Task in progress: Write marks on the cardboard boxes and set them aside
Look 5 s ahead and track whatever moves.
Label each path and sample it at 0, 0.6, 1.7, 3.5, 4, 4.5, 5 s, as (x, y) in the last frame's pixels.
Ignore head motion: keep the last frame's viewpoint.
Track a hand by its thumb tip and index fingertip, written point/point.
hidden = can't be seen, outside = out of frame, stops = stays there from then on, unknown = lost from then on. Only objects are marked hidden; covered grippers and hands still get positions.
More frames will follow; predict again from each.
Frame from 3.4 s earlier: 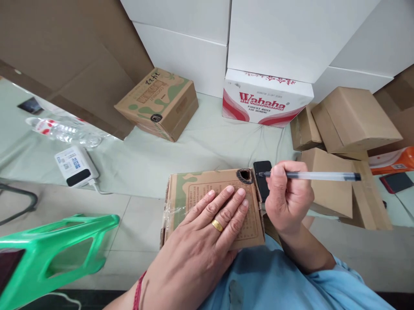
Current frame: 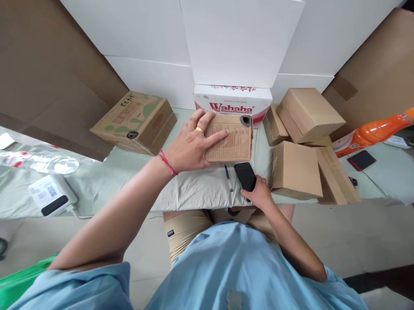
brown and green coconut carton: (223, 138) (217, 140) (161, 144) (320, 165) stops
coconut carton marked 2422: (135, 123) (135, 123) (135, 123) (135, 123) (139, 124) (144, 126) (158, 128)
black smartphone: (245, 176) (260, 145) (244, 176) (245, 181) stops
left hand: (212, 160)/(226, 134) (214, 160)/(229, 136) (167, 174)/(176, 153) unknown
right hand: (243, 190)/(254, 178) (243, 167)/(272, 145) (242, 189)/(251, 173) (377, 216)/(363, 214) (326, 217)/(329, 217) (257, 187)/(257, 190) (190, 118)/(194, 119)

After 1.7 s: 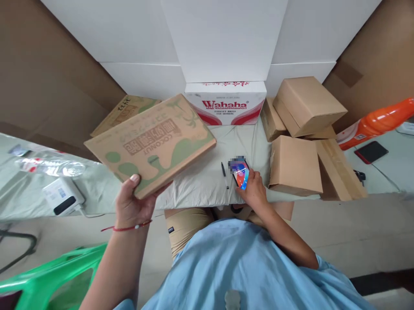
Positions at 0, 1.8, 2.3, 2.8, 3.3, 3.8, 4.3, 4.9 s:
brown and green coconut carton: (152, 145) (319, 159) stops
coconut carton marked 2422: (124, 110) (124, 110) (129, 120) (133, 128) (149, 129) (181, 169) (195, 165) (189, 168)
right hand: (239, 186)/(248, 170) (381, 212)/(368, 210) (324, 213)/(328, 214) (250, 184)/(250, 187) (182, 117)/(188, 119) (209, 184)/(208, 180) (214, 185)/(213, 182) (211, 185)/(208, 181)

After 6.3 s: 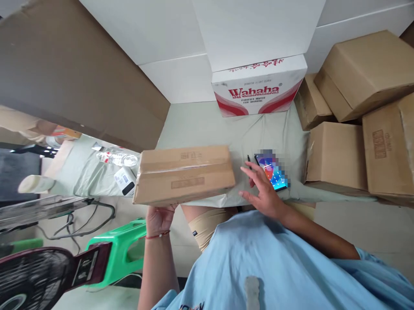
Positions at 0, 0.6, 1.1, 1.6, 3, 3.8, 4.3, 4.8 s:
coconut carton marked 2422: (184, 175) (192, 179) (208, 182) (222, 178) (206, 173) (212, 167) stops
clear pen with black ends: (249, 160) (249, 160) (249, 160) (249, 160) (249, 160) (251, 165) (273, 172) (257, 182)
left hand: (159, 194)/(162, 186) (146, 193)/(163, 186) (166, 209)/(169, 194) (182, 204)/(183, 188) (180, 178)/(192, 175) (222, 190)/(226, 183) (241, 192)/(238, 173) (241, 189)/(238, 171)
right hand: (240, 194)/(235, 172) (235, 194)/(228, 172) (249, 182)/(248, 164) (258, 173)/(259, 156) (242, 193)/(231, 182) (249, 168)/(245, 161) (269, 170)/(266, 171) (247, 181)/(249, 178)

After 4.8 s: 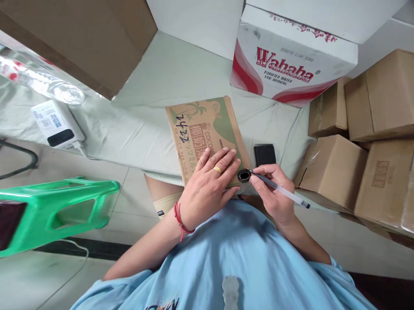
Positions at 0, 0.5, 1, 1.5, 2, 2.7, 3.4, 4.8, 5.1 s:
clear pen with black ends: (279, 189) (271, 180) (280, 182) (271, 186) (274, 183) (284, 184) hidden (297, 173) (297, 173)
black smartphone: (265, 158) (265, 158) (265, 158) (265, 158) (265, 158) (265, 158) (265, 158) (263, 164) (271, 171)
right hand: (252, 178)/(253, 174) (245, 176)/(244, 174) (255, 171)/(254, 175) (244, 179)/(244, 176) (250, 178)/(249, 182) (257, 176)/(256, 180) unknown

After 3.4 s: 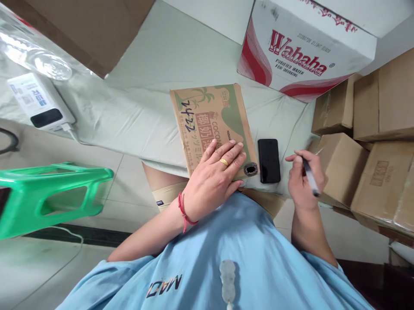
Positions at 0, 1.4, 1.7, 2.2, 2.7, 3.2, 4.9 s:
coconut carton marked 2422: (213, 133) (212, 133) (213, 135) (210, 133) (217, 137) (212, 137) (165, 32)
black smartphone: (269, 161) (268, 159) (283, 169) (273, 180) (267, 161) (262, 166) (286, 159)
left hand: (242, 178)/(247, 155) (242, 178)/(248, 156) (242, 178)/(246, 155) (240, 177)/(246, 151) (202, 169)/(189, 144) (201, 178)/(200, 167) (226, 166)/(221, 169)

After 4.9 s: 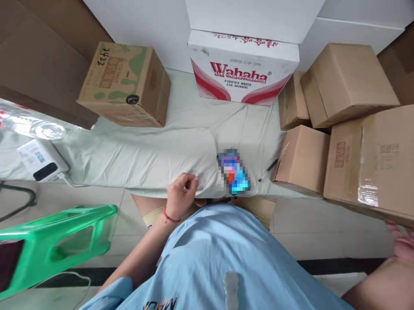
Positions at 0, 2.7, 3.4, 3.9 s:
brown and green coconut carton: hidden (200, 157) (204, 149) (190, 150)
left hand: (200, 179)/(197, 183) (166, 186)/(176, 166) (180, 204)/(181, 167) (164, 179)/(168, 171)

